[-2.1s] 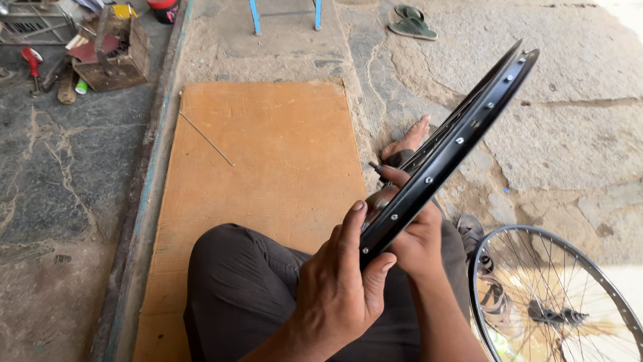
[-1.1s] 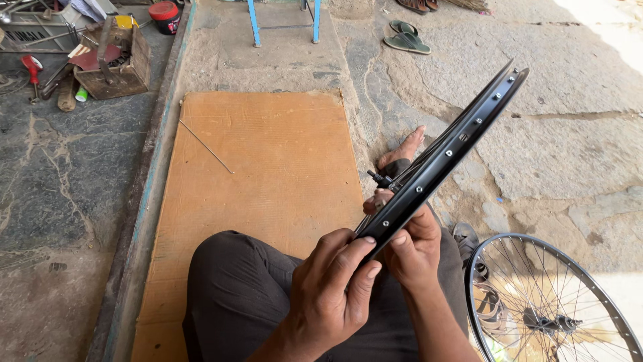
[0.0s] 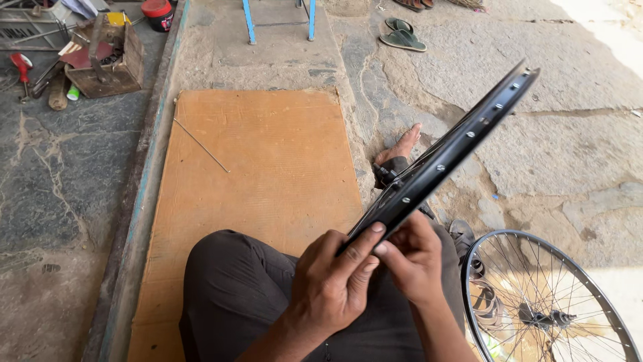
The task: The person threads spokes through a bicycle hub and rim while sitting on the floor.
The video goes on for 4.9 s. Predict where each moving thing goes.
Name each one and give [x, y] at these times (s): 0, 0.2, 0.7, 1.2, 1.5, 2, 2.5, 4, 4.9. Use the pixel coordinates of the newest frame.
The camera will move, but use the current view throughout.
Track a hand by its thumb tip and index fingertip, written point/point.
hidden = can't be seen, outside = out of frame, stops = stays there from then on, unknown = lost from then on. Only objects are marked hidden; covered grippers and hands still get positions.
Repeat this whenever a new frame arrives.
black spoked bicycle wheel: [432, 168] [435, 168] [443, 166] [433, 168] [444, 162] [446, 158] [441, 163] [432, 170] [441, 172]
round metal spoke wrench: hidden hidden hidden hidden [401, 220] hidden hidden [380, 208] [423, 216]
left hand: [376, 259]/[377, 223] [383, 256]/[372, 214] [390, 261]/[361, 216] [384, 251]/[365, 207] [380, 257]/[386, 220] [387, 250]/[392, 212] [371, 250]/[380, 217] [387, 258]/[355, 210] [387, 267]/[370, 221]
right hand: [373, 246]/[382, 211] [369, 238]/[372, 212] [387, 245]/[399, 208] [404, 225]/[404, 217] [380, 224]/[397, 202] [401, 229]/[408, 212] [388, 210]/[370, 197] [367, 230]/[370, 209] [413, 230]/[412, 203]

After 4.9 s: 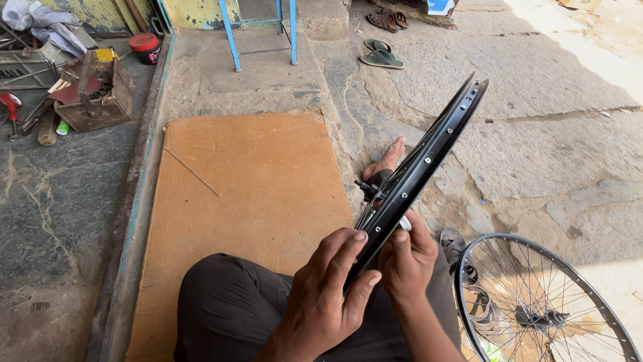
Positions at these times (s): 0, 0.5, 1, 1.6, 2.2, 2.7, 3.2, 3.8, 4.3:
round metal spoke wrench: [403, 223] [371, 229] [367, 226] [376, 236] hidden hidden hidden [374, 229] [399, 218]
left hand: [370, 275]/[350, 232] [351, 269]/[351, 232] [340, 261]/[343, 225] [357, 268]/[361, 233] [372, 276]/[361, 232] [376, 277]/[348, 231] [380, 274]/[354, 229] [381, 281]/[356, 236] [369, 282]/[362, 242]
right hand: [395, 237]/[392, 213] [369, 238]/[371, 217] [359, 240]/[367, 209] [365, 244]/[364, 226] [369, 250]/[374, 229] [389, 256]/[392, 229] [397, 257]/[397, 236] [376, 251]/[371, 232] [389, 225]/[389, 209]

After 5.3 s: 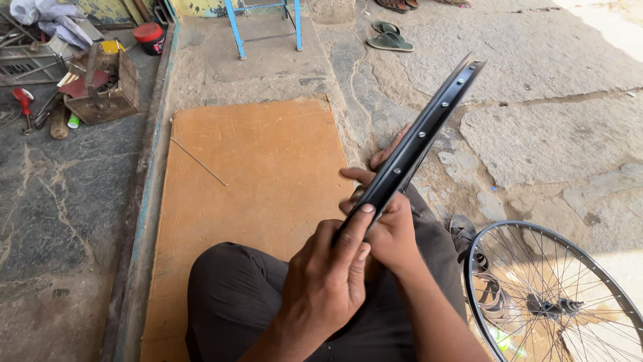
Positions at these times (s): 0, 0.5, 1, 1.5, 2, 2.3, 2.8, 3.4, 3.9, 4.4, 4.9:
black spoked bicycle wheel: [407, 156] [414, 168] [434, 167] [423, 166] [413, 168] [416, 165] [408, 172] [403, 167] [414, 166] [416, 170] [427, 167]
round metal spoke wrench: hidden hidden [380, 212] [377, 211] [373, 210] [371, 210] [368, 226] [365, 243] hidden hidden hidden
left hand: [362, 245]/[363, 205] [379, 256]/[379, 212] [386, 261]/[368, 212] [383, 261]/[359, 210] [373, 257]/[349, 210] [376, 260]/[351, 212] [367, 260]/[342, 217] [341, 277]/[341, 240] [369, 266]/[369, 228] [380, 265]/[350, 219] [387, 266]/[359, 218]
right hand: [352, 208]/[350, 191] [367, 225]/[373, 202] [370, 221]/[375, 199] [398, 217]/[385, 199] [397, 211]/[374, 197] [380, 235]/[371, 207] [386, 231]/[366, 203] [367, 242]/[356, 226] [363, 243]/[363, 229] [379, 244]/[386, 219] [378, 232]/[378, 217]

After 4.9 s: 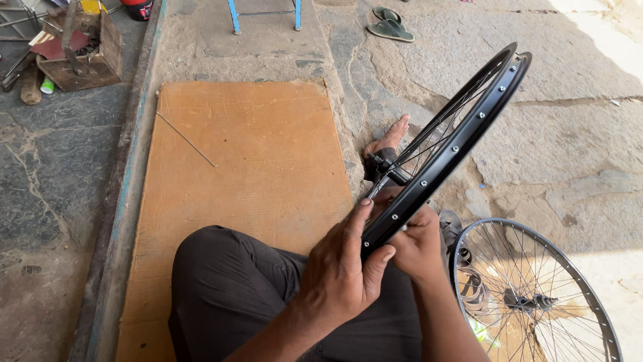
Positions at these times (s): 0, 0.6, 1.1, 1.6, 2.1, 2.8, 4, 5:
black spoked bicycle wheel: [437, 154] [429, 157] [422, 153] [417, 146] [416, 141] [408, 158] [415, 161] [422, 152]
round metal spoke wrench: hidden hidden hidden hidden [367, 218] hidden [359, 210] [378, 194]
left hand: [392, 250]/[367, 201] [382, 252]/[357, 204] [383, 245]/[360, 201] [386, 249]/[388, 207] [368, 238]/[369, 202] [370, 242]/[337, 195] [374, 246]/[344, 194] [384, 250]/[365, 201]
right hand: [379, 218]/[380, 202] [384, 228]/[391, 202] [396, 224]/[399, 209] [386, 210]/[365, 197] [351, 218]/[348, 202] [376, 215]/[378, 196] [384, 228]/[387, 208] [369, 203]/[382, 189]

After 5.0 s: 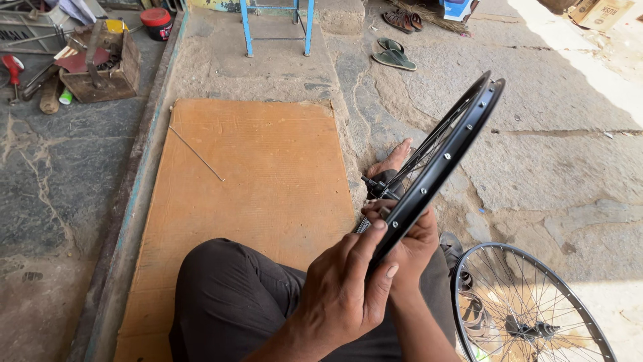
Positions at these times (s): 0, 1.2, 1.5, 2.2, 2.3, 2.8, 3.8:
round metal spoke wrench: [384, 212] [385, 227] [386, 226] [387, 224] [379, 219] [401, 240] [389, 214]
left hand: [390, 265]/[373, 218] [377, 252]/[382, 214] [380, 252]/[388, 215] [371, 252]/[379, 221] [370, 252]/[377, 220] [385, 265]/[389, 231] [364, 254]/[363, 221]
right hand: [375, 221]/[387, 208] [372, 236]/[379, 211] [371, 229]/[372, 212] [395, 232]/[378, 208] [364, 234]/[362, 212] [373, 228]/[389, 220] [382, 230]/[397, 192]

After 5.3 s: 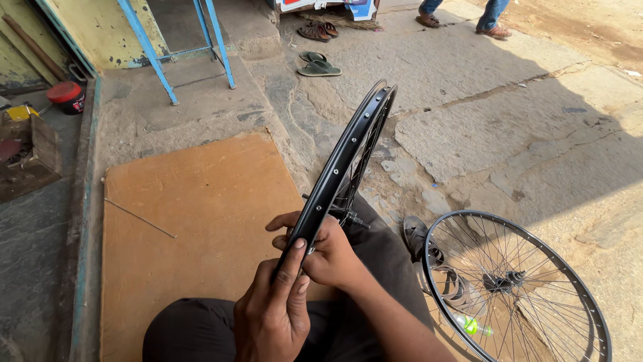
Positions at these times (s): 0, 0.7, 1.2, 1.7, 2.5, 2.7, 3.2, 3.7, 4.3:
black spoked bicycle wheel: [339, 184] [334, 183] [323, 185] [327, 182] [331, 181] [332, 181] [333, 174] [332, 175] [336, 182]
left hand: [300, 277]/[296, 242] [306, 270]/[268, 232] [302, 275]/[265, 237] [307, 277]/[268, 239] [287, 275]/[283, 245] [289, 274]/[284, 245] [295, 273]/[291, 242] [301, 274]/[294, 243] [314, 279]/[279, 243]
right hand: [292, 257]/[286, 238] [301, 253]/[299, 217] [301, 256]/[290, 217] [295, 246]/[297, 228] [311, 246]/[302, 237] [311, 235]/[296, 242] [302, 265]/[301, 246] [301, 263]/[296, 243] [320, 268]/[306, 241]

